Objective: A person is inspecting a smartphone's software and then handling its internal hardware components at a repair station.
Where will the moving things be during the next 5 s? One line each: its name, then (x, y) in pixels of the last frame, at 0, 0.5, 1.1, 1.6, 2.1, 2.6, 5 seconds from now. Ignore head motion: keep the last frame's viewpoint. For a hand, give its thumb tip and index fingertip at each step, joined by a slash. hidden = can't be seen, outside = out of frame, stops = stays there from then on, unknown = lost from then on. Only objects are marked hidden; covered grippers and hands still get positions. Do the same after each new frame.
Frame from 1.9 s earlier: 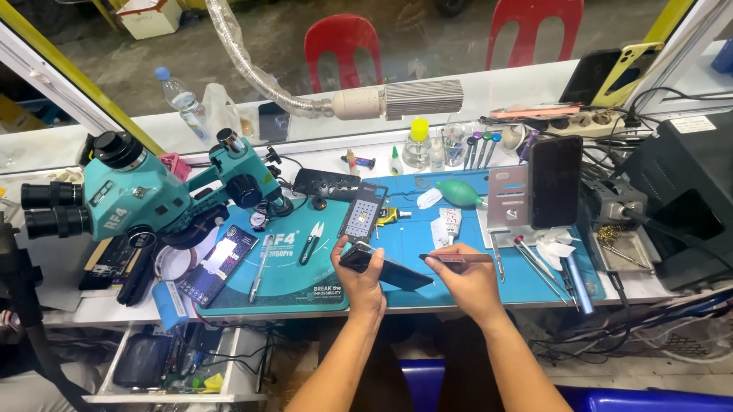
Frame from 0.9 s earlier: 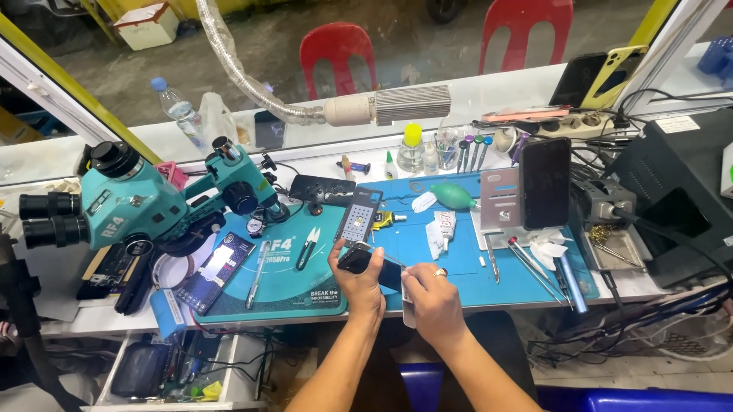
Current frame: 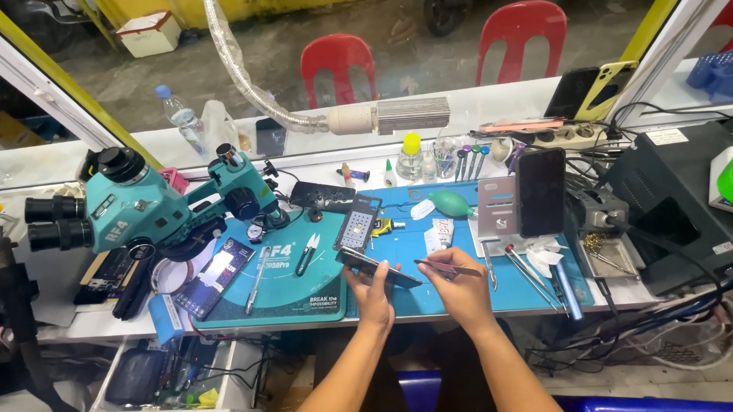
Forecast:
smartphone under repair: (379, 268) (381, 269) (377, 266) (381, 267) (387, 271) (412, 272) (381, 252)
flat metal pry tool: (450, 269) (442, 272) (411, 301) (462, 254) (484, 264) stops
left hand: (391, 259)/(356, 256) (395, 258)/(361, 253) (392, 261)/(362, 253) (392, 258)/(359, 251) (413, 269)/(377, 256) (424, 295)/(379, 252) (344, 256)/(371, 231)
right hand: (421, 266)/(426, 262) (423, 276)/(423, 274) (414, 279)/(411, 285) (459, 276)/(467, 265) (409, 292)/(405, 265) (423, 277)/(418, 266) (421, 321)/(432, 345)

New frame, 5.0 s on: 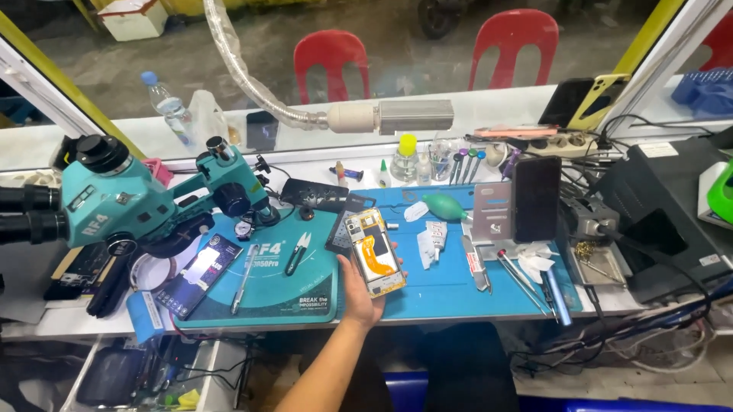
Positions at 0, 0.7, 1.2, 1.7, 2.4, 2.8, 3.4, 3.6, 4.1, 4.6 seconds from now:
smartphone under repair: (374, 252) (382, 255) (385, 254) (392, 251) (397, 251) (394, 251) (389, 256) (391, 257) (401, 261) (390, 252)
flat metal pry tool: (474, 263) (474, 263) (474, 263) (474, 263) (474, 263) (474, 263) (490, 270) (483, 270) (461, 269) (427, 247)
white glue tube: (436, 238) (451, 233) (455, 241) stops
left hand: (336, 255)/(365, 229) (346, 257)/(373, 232) (343, 259)/(376, 232) (382, 259)/(384, 235) (404, 269)/(381, 233) (405, 269)/(379, 231) (404, 267)/(387, 242) (408, 269)/(384, 240) (423, 273)/(384, 242) (421, 274)/(382, 245)
right hand: (423, 331)/(433, 354) (455, 259)/(450, 243) (440, 264)/(432, 248) (396, 291)/(401, 264) (413, 285)/(414, 264) (418, 285)/(419, 265) (500, 282)/(500, 266) (533, 301)/(522, 286) (434, 262)/(439, 260) (402, 242)/(411, 247)

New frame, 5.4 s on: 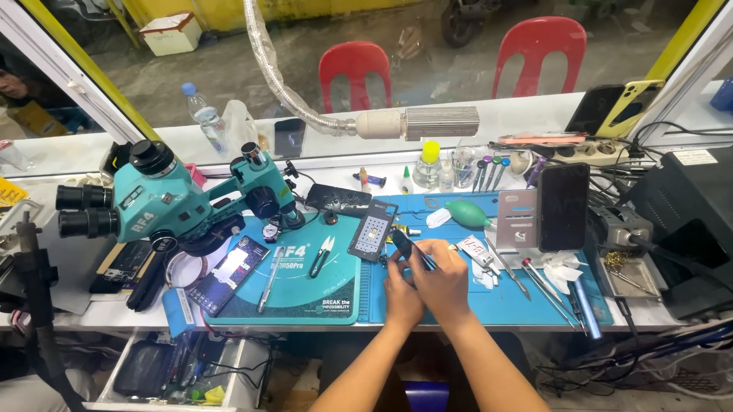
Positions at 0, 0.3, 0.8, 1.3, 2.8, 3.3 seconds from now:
smartphone under repair: (407, 250) (404, 246) (411, 258) (407, 261) (390, 259) (377, 264)
flat metal pry tool: (426, 260) (400, 261) (463, 262) (482, 272) stops
white phone midframe: hidden hidden hidden hidden (431, 230) (410, 243)
left hand: (435, 281)/(402, 251) (432, 279)/(400, 252) (428, 273)/(409, 244) (416, 273)/(417, 243) (387, 258)/(392, 244) (372, 265)/(380, 242)
right hand: (414, 245)/(418, 258) (403, 250)/(404, 259) (472, 282)/(475, 258) (478, 307)/(478, 316) (456, 254)/(456, 251) (435, 256)/(440, 248)

